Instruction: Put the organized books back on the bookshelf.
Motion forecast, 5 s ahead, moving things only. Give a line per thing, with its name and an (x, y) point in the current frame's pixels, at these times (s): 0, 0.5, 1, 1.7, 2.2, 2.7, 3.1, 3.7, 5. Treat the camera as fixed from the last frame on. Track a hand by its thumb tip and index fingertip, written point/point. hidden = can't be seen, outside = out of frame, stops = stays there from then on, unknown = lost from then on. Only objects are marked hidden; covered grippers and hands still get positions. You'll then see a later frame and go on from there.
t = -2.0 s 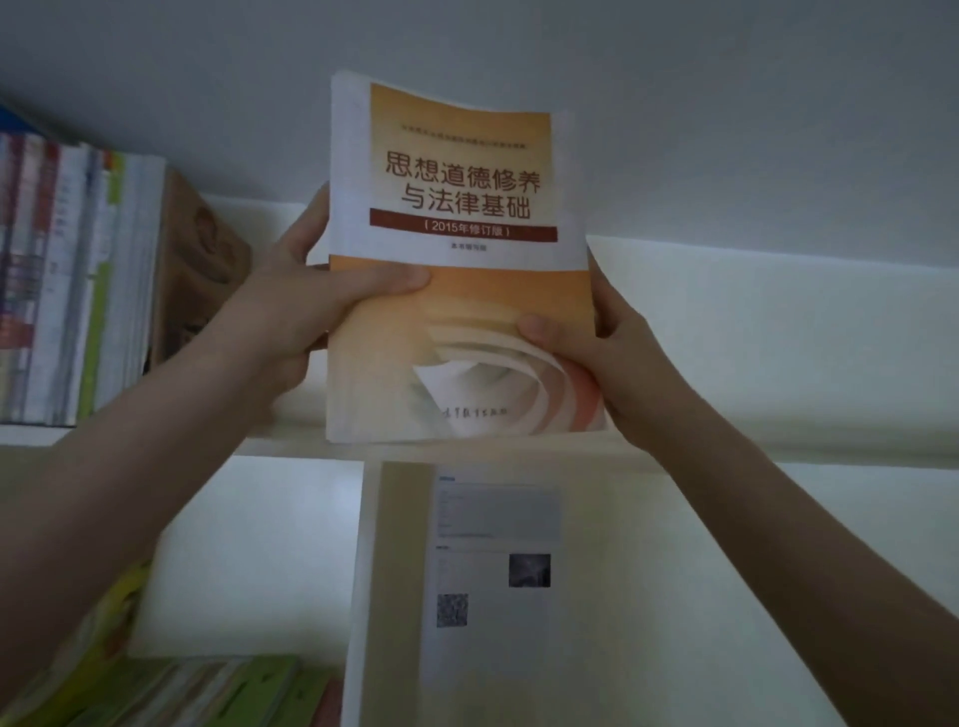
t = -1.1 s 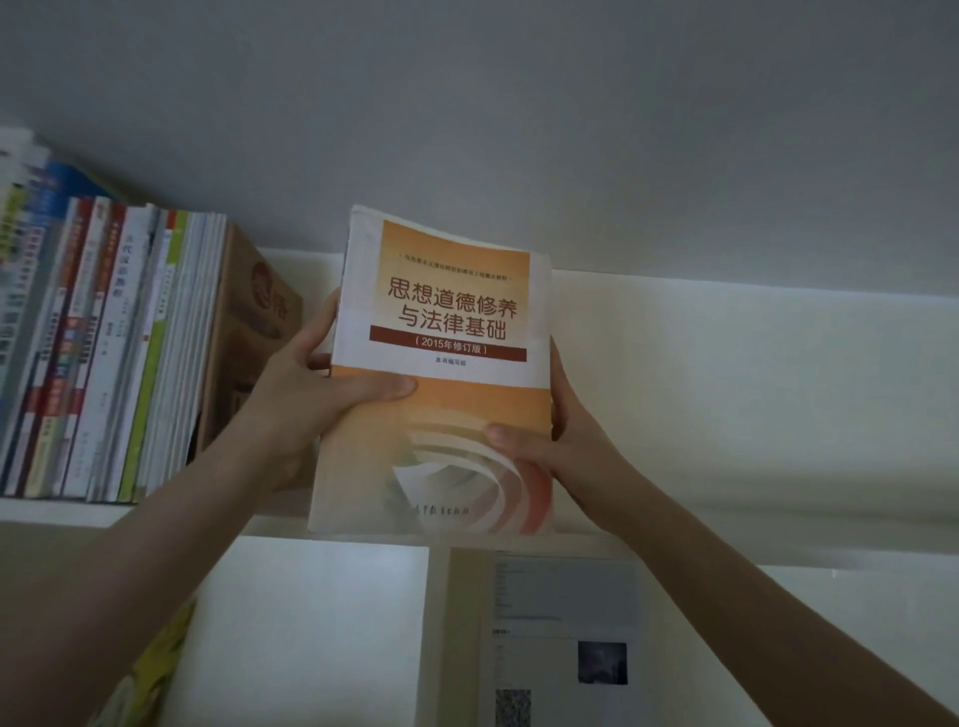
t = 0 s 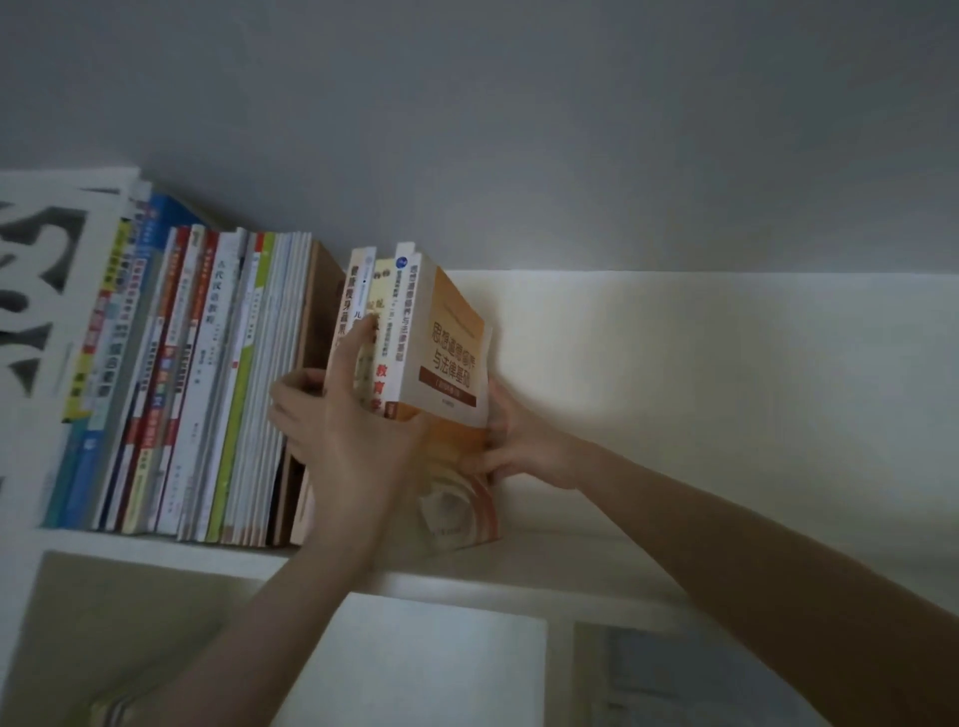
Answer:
book stack with orange and white cover: (408, 402) (387, 407) (371, 406) (373, 401) (365, 399) stops
left hand: (430, 406)/(368, 315) (443, 411)/(359, 328) (438, 485)/(402, 357) (453, 453)/(384, 348) (636, 512)/(604, 406) outside outside unknown
right hand: (461, 473)/(461, 369) (449, 514)/(442, 400) (438, 534)/(451, 399) (436, 533)/(450, 395) (630, 564)/(630, 401) outside unknown

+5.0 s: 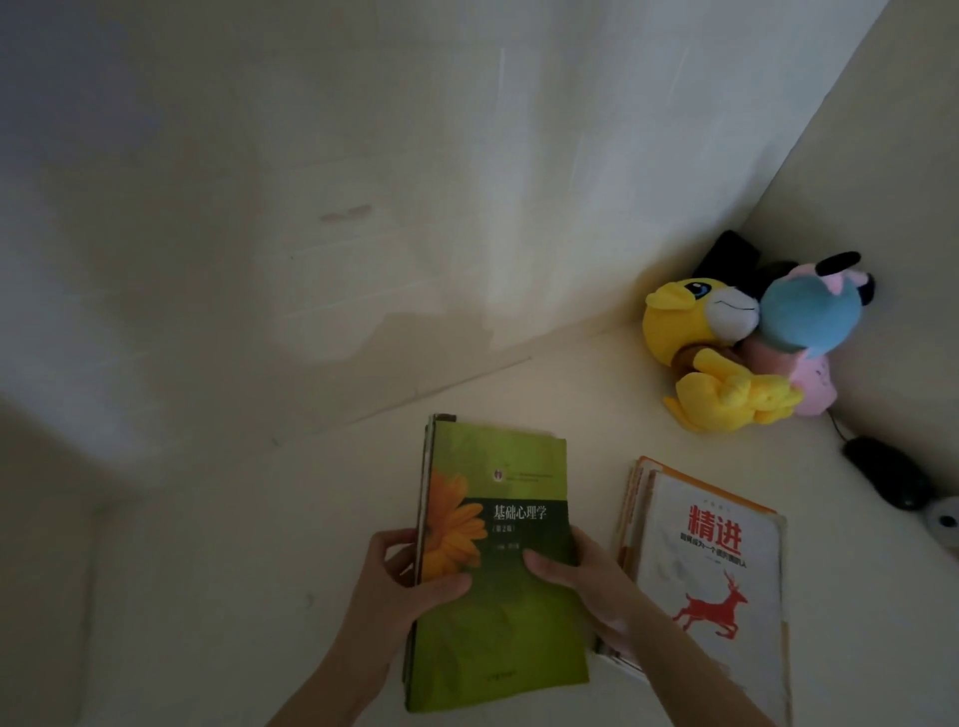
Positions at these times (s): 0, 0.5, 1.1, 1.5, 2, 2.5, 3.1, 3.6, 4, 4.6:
book stack with green flower cover: (496, 561) (472, 554) hidden hidden hidden hidden hidden hidden hidden hidden
left hand: (480, 622)/(439, 541) (425, 651)/(368, 468) unknown
right hand: (516, 564)/(529, 530) (537, 568)/(556, 447) unknown

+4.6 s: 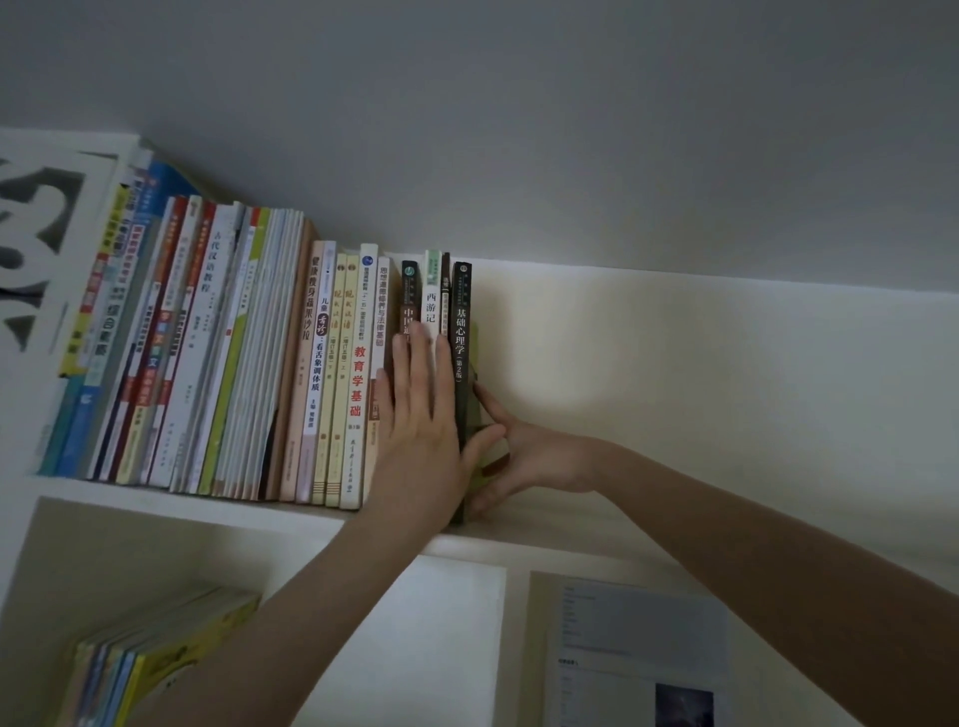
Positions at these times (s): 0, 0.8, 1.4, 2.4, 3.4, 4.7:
book stack with green flower cover: (432, 387) (427, 388) (452, 386) stops
left hand: (503, 412)/(435, 340) (440, 434)/(440, 355) (650, 486)/(657, 394) unknown
right hand: (476, 514)/(458, 396) (436, 518)/(453, 368) (582, 550)/(587, 390) unknown

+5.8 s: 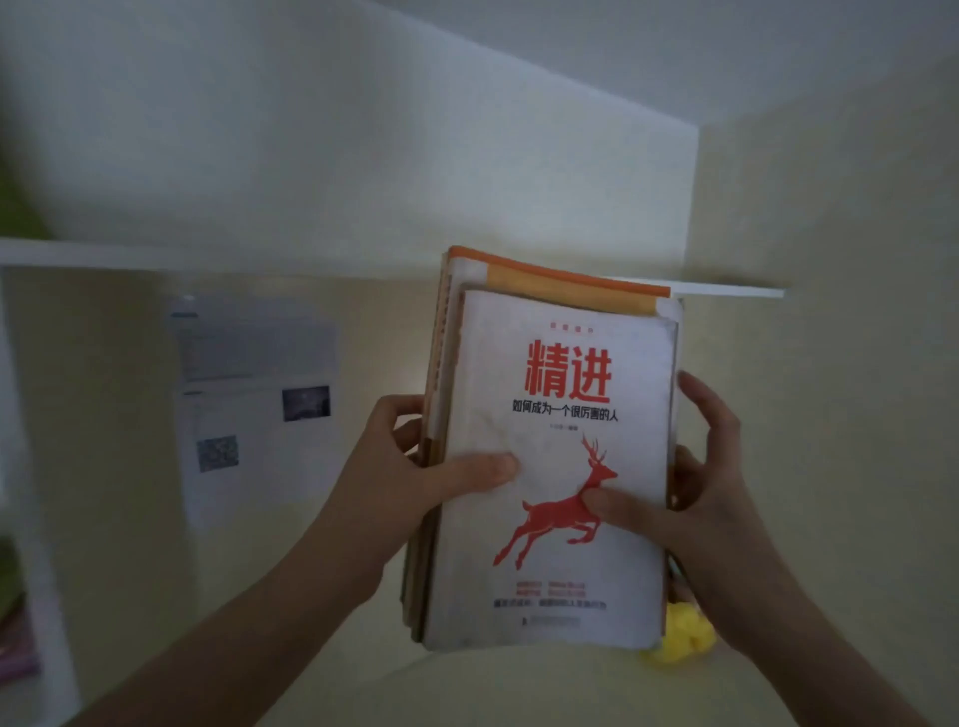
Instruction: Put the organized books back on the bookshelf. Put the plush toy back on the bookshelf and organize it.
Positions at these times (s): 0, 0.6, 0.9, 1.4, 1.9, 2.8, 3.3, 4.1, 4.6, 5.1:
book stack with red deer cover: (547, 457) outside outside (40, 64) (8, 61) outside outside outside stops
left hand: (532, 483)/(455, 401) outside outside outside (39, 70)/outside (15, 72)/outside (11, 106)/outside (433, 357)/(451, 324) (579, 624)/(571, 609) (637, 608)/(612, 613)
right hand: (577, 512)/(671, 382) (384, 109)/outside (194, 16)/outside (110, 134)/(145, 43) (100, 198)/(116, 140) (116, 245)/(28, 116) (84, 241)/(51, 110) (474, 384)/(471, 307) (691, 587)/(696, 551) (715, 633)/(725, 612)

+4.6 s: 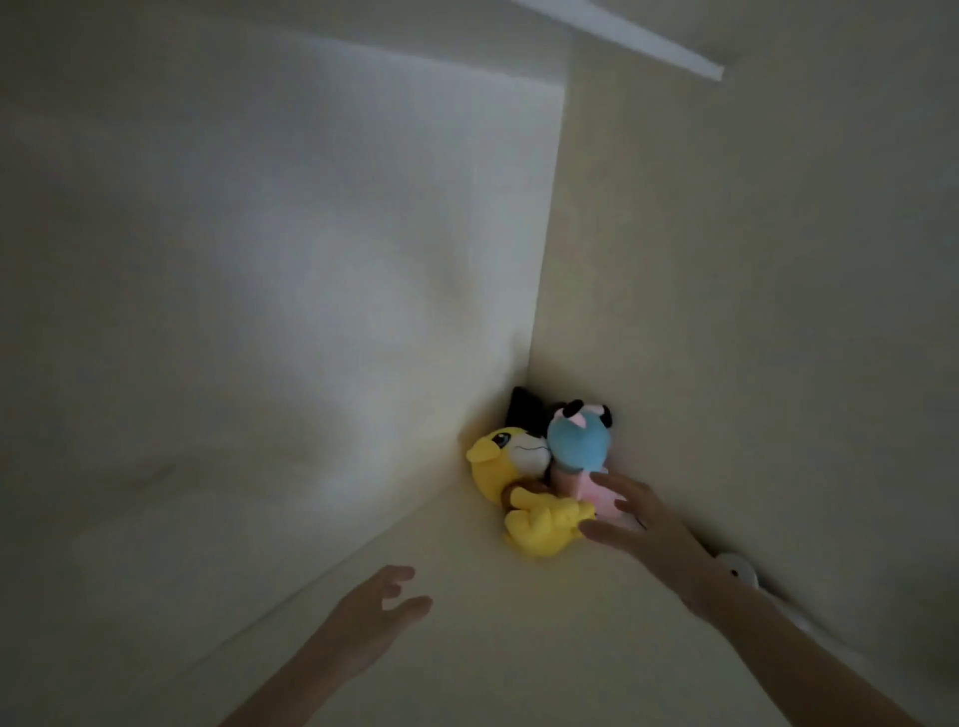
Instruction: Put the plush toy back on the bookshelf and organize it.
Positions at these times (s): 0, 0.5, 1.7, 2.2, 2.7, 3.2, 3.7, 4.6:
yellow plush dog: (524, 492) (524, 492) (526, 504) (456, 543) (283, 455) hidden hidden hidden
pink plush pig in blue shirt: (584, 457) (584, 457) (566, 461) (572, 529) (503, 525) (270, 514) hidden hidden
left hand: (429, 594)/(420, 571) (514, 522)/(487, 525) (514, 539)/(507, 538) (455, 603)/(429, 582) unknown
right hand: (576, 528)/(584, 472) (600, 538)/(611, 506) (582, 464)/(573, 471) (590, 517)/(589, 497) unknown

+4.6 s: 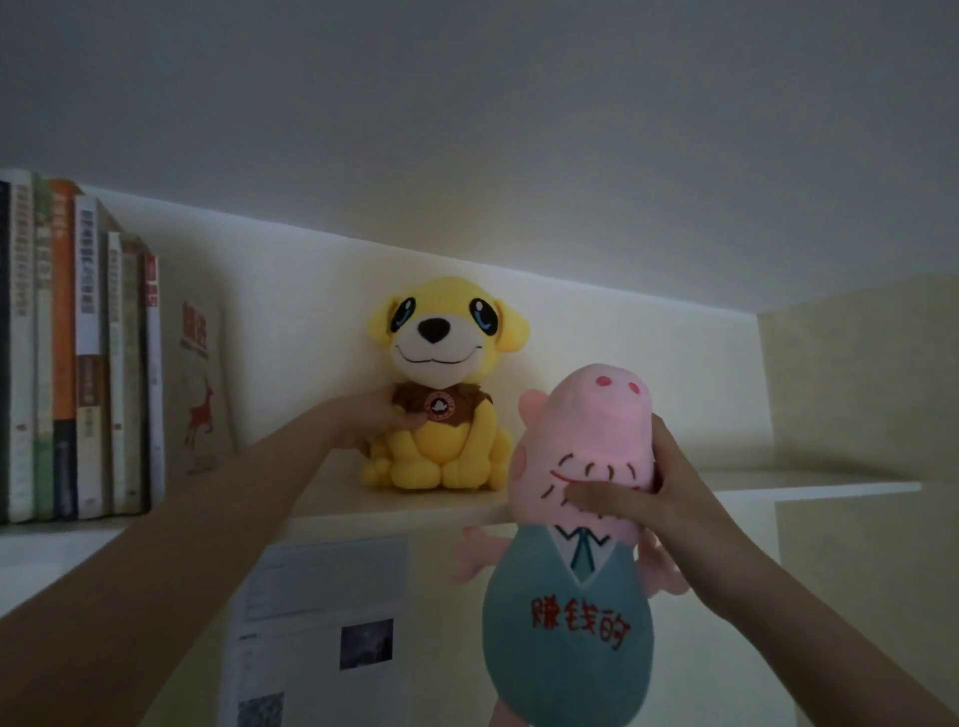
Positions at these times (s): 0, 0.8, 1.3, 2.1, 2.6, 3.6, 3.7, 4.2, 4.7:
yellow plush dog: (442, 390) (442, 380) (414, 416) (414, 416) hidden hidden hidden hidden hidden
pink plush pig in blue shirt: (577, 547) (517, 599) outside hidden hidden outside outside outside outside
left hand: (435, 417)/(414, 392) (424, 389)/(408, 363) outside/(122, 607) unknown
right hand: (577, 514)/(586, 413) (507, 554)/(520, 436) outside/(224, 575) unknown

